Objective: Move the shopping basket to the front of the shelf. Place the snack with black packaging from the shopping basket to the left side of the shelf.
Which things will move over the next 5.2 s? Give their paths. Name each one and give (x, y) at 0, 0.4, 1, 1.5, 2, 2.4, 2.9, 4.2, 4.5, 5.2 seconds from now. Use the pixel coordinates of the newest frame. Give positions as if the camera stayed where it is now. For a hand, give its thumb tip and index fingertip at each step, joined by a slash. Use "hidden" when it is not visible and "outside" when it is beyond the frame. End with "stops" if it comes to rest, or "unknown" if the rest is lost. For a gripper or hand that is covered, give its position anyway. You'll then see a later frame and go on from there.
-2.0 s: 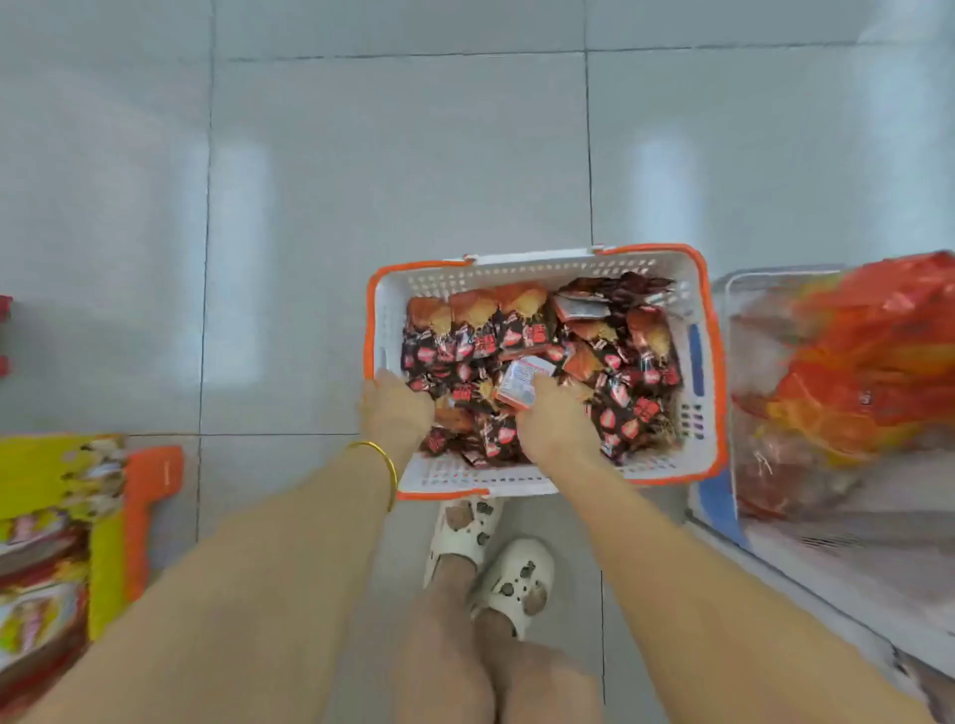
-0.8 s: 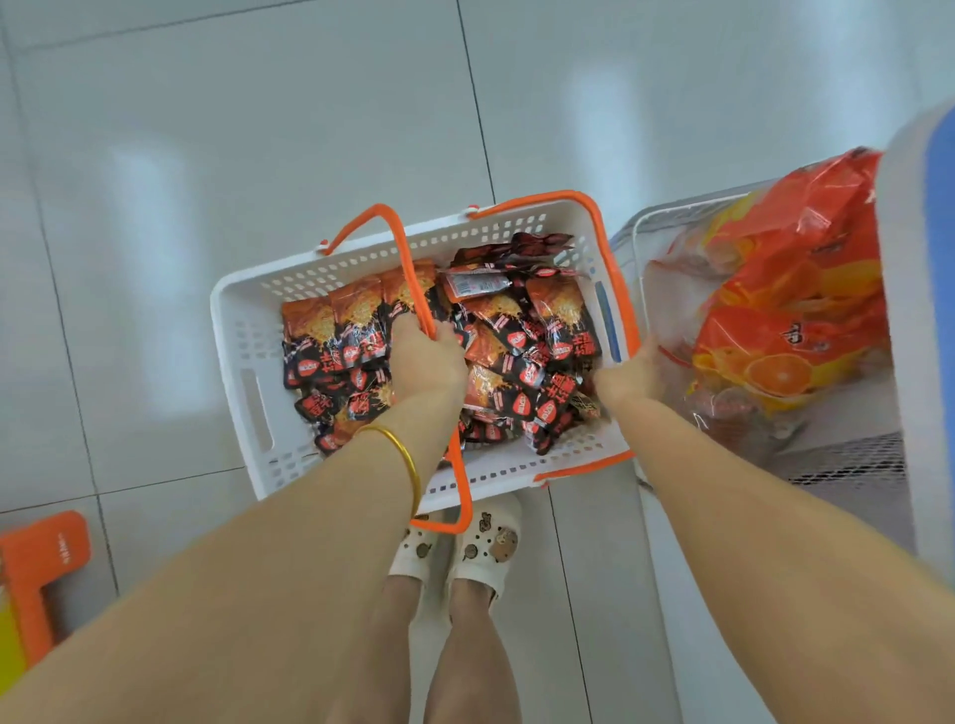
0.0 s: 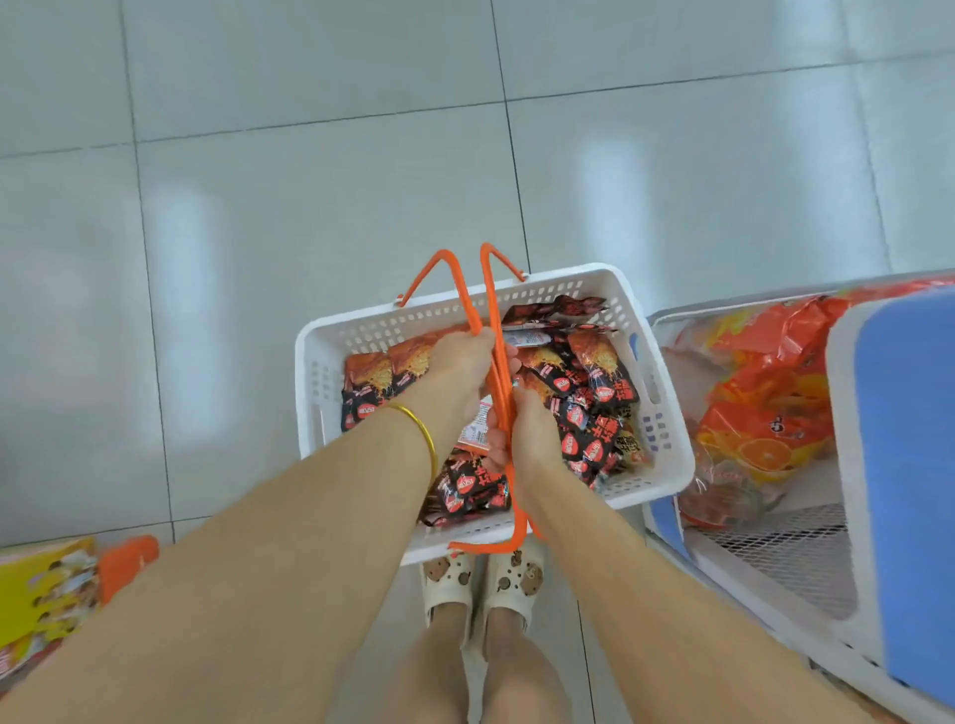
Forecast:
white shopping basket with orange handles: (492, 411) (458, 190) outside outside outside outside outside outside outside outside
left hand: (486, 332)/(502, 336) (457, 46)/(482, 63) outside outside outside outside outside outside outside outside
right hand: (511, 393)/(489, 422) (501, 141)/(459, 156) outside outside outside outside outside outside outside outside

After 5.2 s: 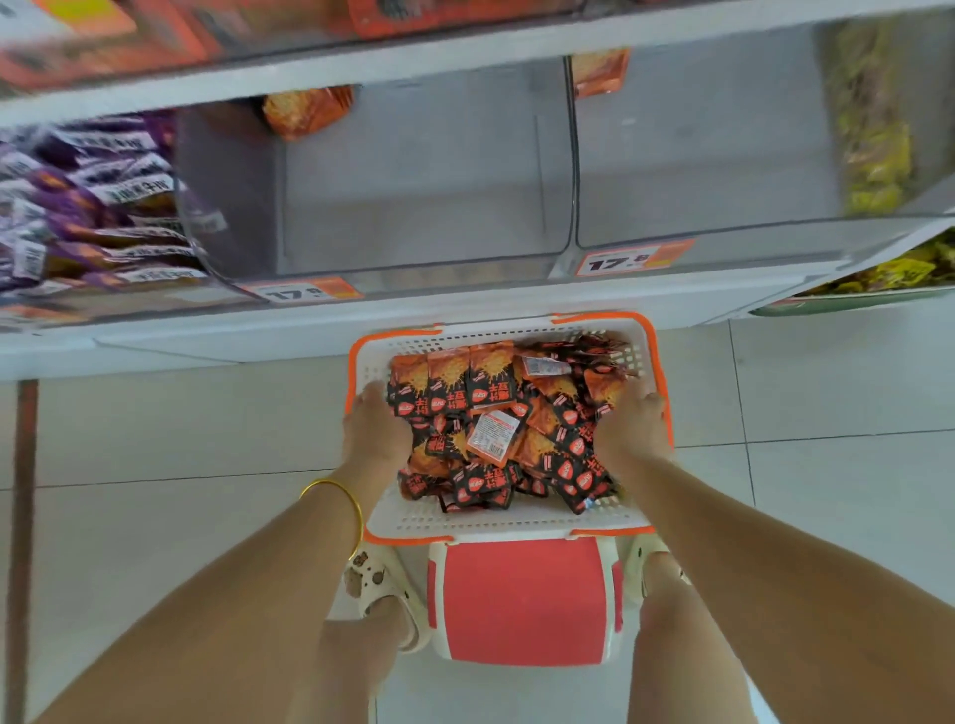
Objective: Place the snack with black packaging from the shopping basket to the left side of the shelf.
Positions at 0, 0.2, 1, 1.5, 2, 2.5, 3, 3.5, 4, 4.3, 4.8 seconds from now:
clear plastic shelf bin: (385, 187) (385, 187) (385, 187) (385, 187) (397, 196) (380, 232) (370, 245) (365, 243) (385, 244) stops
clear plastic shelf bin: (746, 149) (746, 149) (746, 149) (746, 149) (746, 149) (746, 149) (793, 91) (822, 74) (854, 18) stops
left hand: (390, 422)/(376, 380) (424, 397)/(419, 370) (459, 331)/(464, 339) (404, 284)/(411, 274) (393, 256)/(413, 242) (397, 300)/(417, 287) (528, 288)/(549, 277) (518, 290)/(545, 287) (518, 319)/(549, 292) (491, 382)/(510, 370) (469, 378)/(481, 366)
right hand: (627, 423)/(634, 388) (561, 398)/(552, 362) (473, 321)/(459, 319) (467, 299)/(449, 279) (412, 260)/(427, 244) (431, 314)/(436, 303) (622, 245)/(599, 222) (640, 281)/(600, 253) (620, 320)/(603, 283) (561, 369)/(548, 353) (536, 354)/(534, 350)

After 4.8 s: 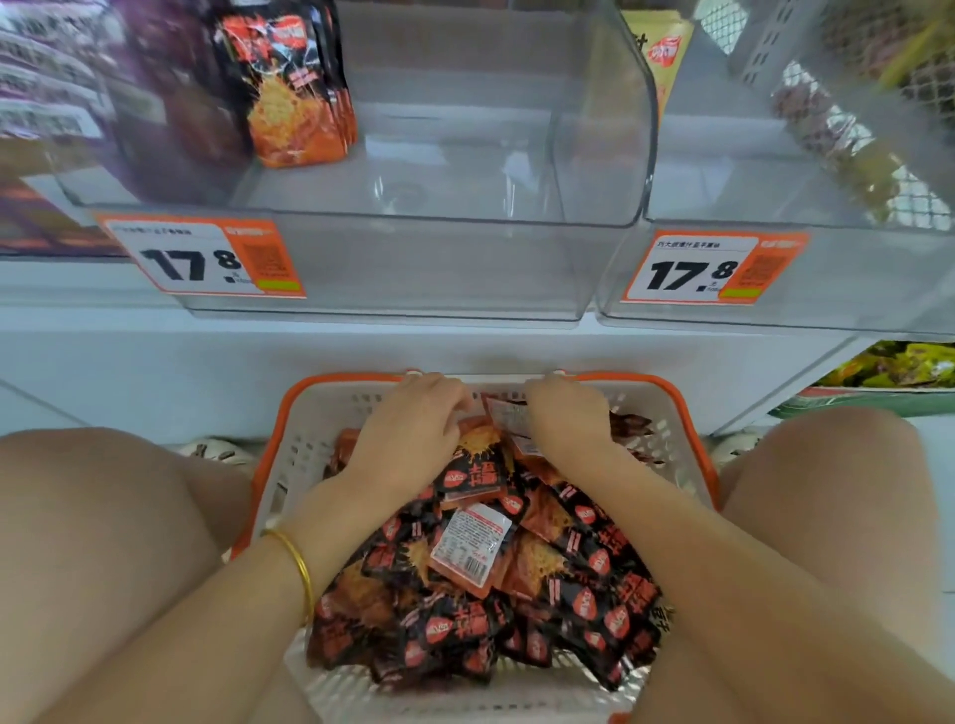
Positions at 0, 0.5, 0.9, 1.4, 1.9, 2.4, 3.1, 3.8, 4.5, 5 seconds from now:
black and orange snack packet: (515, 430) (449, 397) (366, 219) (280, 81) (291, 80) (268, 58) (268, 58) (268, 58) (268, 58) hidden
black and orange snack packet: (473, 463) (473, 463) (473, 463) (473, 463) (473, 463) (473, 463) (464, 439) (321, 5) (299, 100) (265, 56)
left hand: (454, 406)/(472, 394) (418, 395)/(429, 379) (272, 181)/(263, 141) (263, 125)/(276, 156) (237, 109)/(281, 132) (343, 325)/(351, 329) (457, 477)/(439, 409) (176, 57)/(194, 70) (231, 123)/(263, 154) (327, 306)/(340, 311)
right hand: (543, 403)/(538, 403) (513, 327)/(508, 382) (371, 271)/(350, 235) (289, 133)/(311, 124) (288, 126)/(342, 97) (380, 281)/(385, 253) (467, 408)/(474, 431) (295, 68)/(304, 43) (291, 137)/(324, 116) (358, 229)/(364, 200)

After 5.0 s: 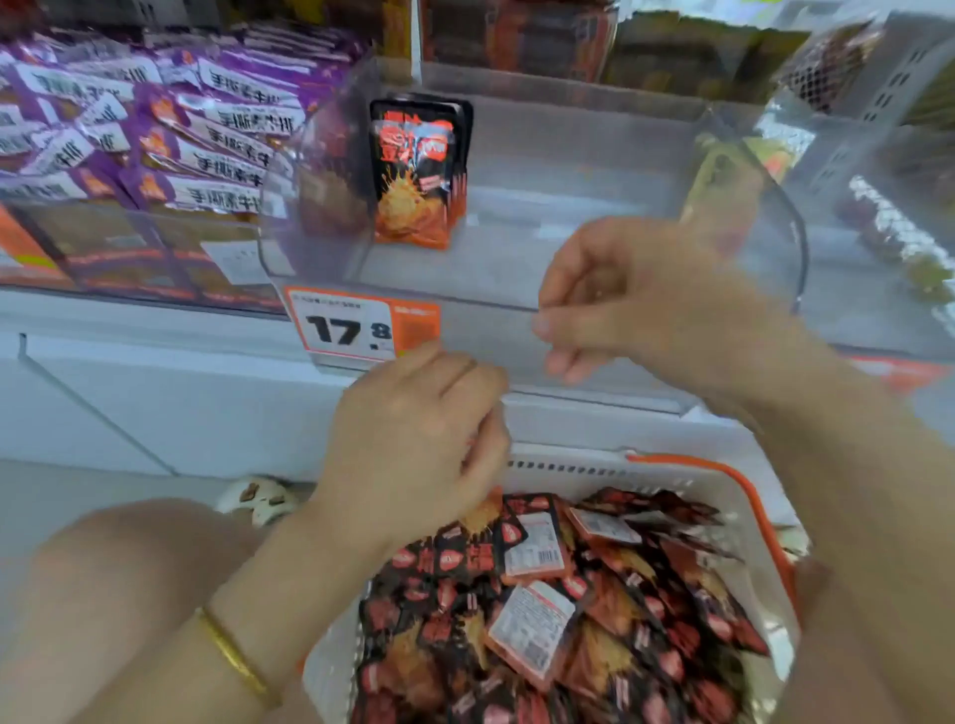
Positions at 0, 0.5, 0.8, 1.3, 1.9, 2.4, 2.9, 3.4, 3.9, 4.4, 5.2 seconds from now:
black and orange snack packet: (604, 527) (601, 537) (581, 506) (523, 511) (428, 180) (415, 181) (405, 255) stops
black and orange snack packet: hidden hidden hidden hidden hidden hidden hidden (623, 583) (574, 515) (538, 394) (415, 200)
left hand: (488, 395)/(488, 396) (535, 474)/(533, 481) (530, 480)/(545, 456) (508, 492)/(523, 466) (415, 197)/(404, 221) (401, 209)/(401, 238) (424, 237)/(421, 271) (534, 461)/(516, 473) (573, 603)/(572, 503) (527, 338)/(537, 307) (383, 224)/(395, 229)
right hand: (530, 328)/(550, 306) (599, 534)/(584, 519) (588, 460)/(583, 463) (568, 517)/(559, 441) (433, 205)/(433, 174) (413, 205)/(445, 184) (459, 210)/(484, 164) (594, 593)/(604, 549) (577, 503)/(569, 489) (546, 435)/(538, 403) (406, 219)/(431, 190)

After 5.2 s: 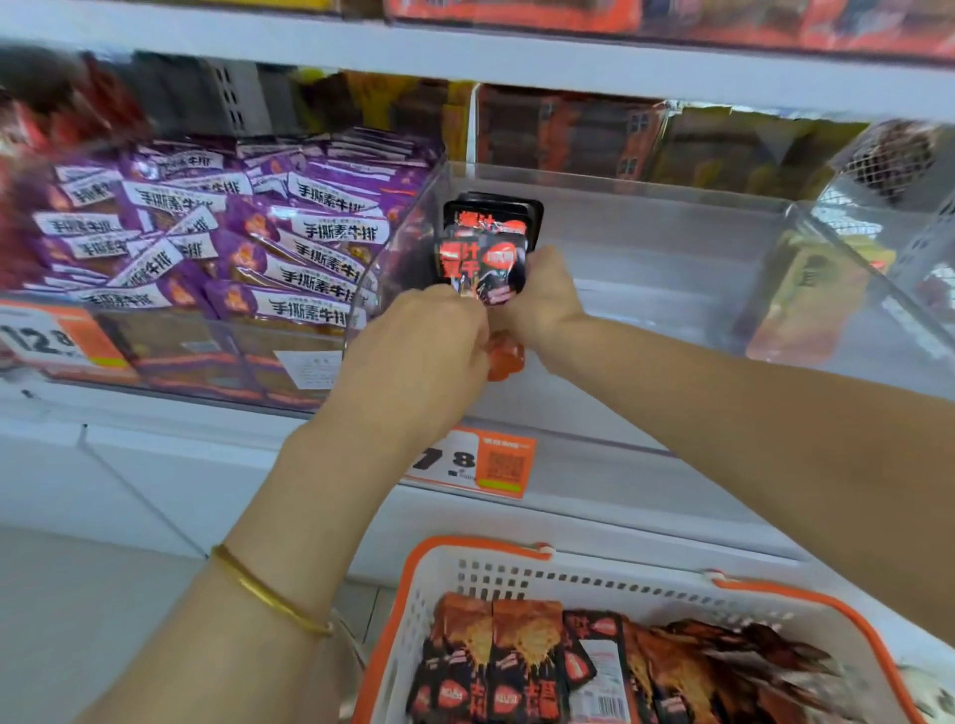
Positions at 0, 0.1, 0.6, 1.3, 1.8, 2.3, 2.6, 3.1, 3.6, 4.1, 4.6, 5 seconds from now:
black and orange snack packet: (483, 296) (484, 283) (482, 281) (480, 287) (480, 280) (481, 282) (481, 282) (469, 350) (469, 350) (469, 350) hidden hidden
black and orange snack packet: hidden hidden hidden hidden hidden hidden hidden hidden outside (669, 670) (644, 407) (497, 358)
left hand: (465, 336)/(472, 336) (468, 333)/(478, 332) (475, 339)/(490, 334) (469, 322)/(485, 321) (472, 330)/(487, 334) (474, 323)/(486, 331) (478, 319)/(488, 328) (548, 436)/(556, 450) (626, 625)/(606, 649) outside/(703, 677) (607, 362)/(598, 319) (434, 333)/(466, 326)
right hand: (475, 317)/(499, 286) (483, 298)/(518, 257) (481, 305)/(522, 290) (477, 320)/(504, 312) (489, 303)/(527, 286) (474, 315)/(518, 298) (483, 318)/(518, 298) (574, 322)/(581, 301) outside (699, 676)/(658, 622) (664, 457)/(683, 434) (469, 383)/(486, 365)

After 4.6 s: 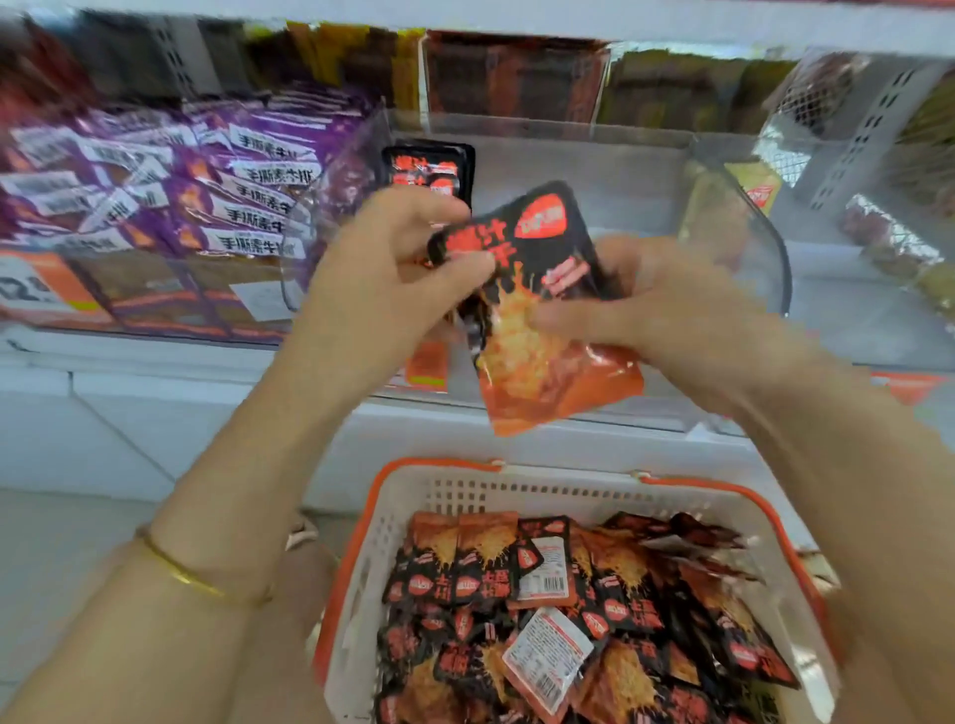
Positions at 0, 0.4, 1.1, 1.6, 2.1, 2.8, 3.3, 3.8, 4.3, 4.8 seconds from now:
black and orange snack packet: (534, 306) (436, 291) (416, 223) (417, 230) (418, 230) (418, 231) (413, 230) stops
left hand: (482, 258)/(469, 221) (363, 258)/(393, 252) (402, 280)/(398, 296) (420, 287)/(414, 276) (418, 284)/(411, 279) (421, 279)/(408, 273) (425, 277)/(410, 276) (430, 283)/(411, 270) (436, 283)/(418, 285) (434, 285)/(429, 276)
right hand: (515, 320)/(530, 302) (409, 311)/(427, 298) (412, 245)/(444, 193) (437, 240)/(449, 246) (416, 261)/(461, 238) (418, 287)/(444, 257) (424, 258)/(450, 238) (425, 268)/(458, 248) (421, 281)/(453, 249) (419, 265)/(458, 242)

